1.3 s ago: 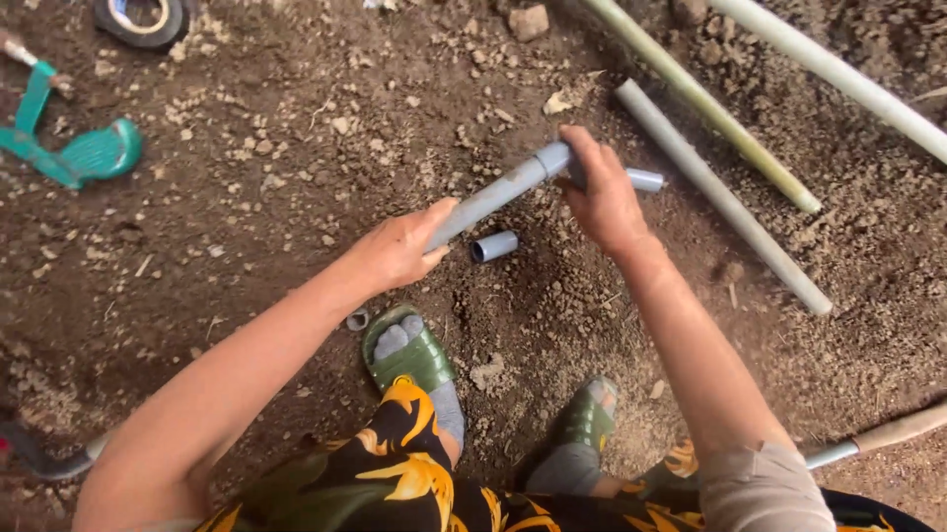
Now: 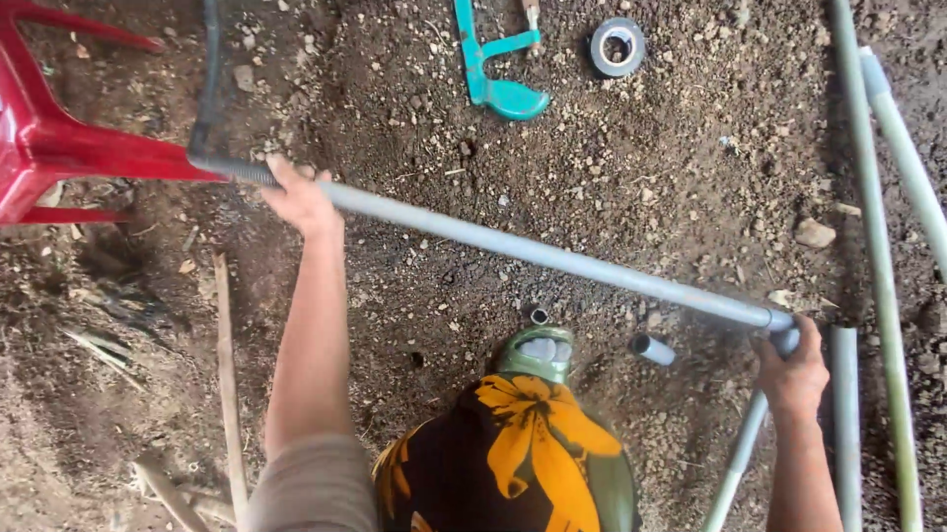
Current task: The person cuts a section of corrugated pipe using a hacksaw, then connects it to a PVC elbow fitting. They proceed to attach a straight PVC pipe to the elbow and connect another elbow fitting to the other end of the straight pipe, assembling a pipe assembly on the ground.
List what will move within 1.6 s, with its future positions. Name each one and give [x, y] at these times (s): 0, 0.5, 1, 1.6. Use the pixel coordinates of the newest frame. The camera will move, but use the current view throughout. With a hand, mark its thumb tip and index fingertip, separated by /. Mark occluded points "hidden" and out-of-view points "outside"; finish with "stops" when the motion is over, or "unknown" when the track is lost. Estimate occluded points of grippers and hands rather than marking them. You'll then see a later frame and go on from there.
gray PVC pipe assembly with elbow and black corrugated hose: [547, 256] [552, 228] [554, 230] [574, 227]
left hand: [275, 163]/[280, 167] [331, 119]/[333, 132] [317, 134]/[318, 147] [314, 161]/[315, 180]
right hand: [761, 341]/[798, 319] [798, 336]/[845, 314] [811, 369]/[863, 344] outside/[895, 525]

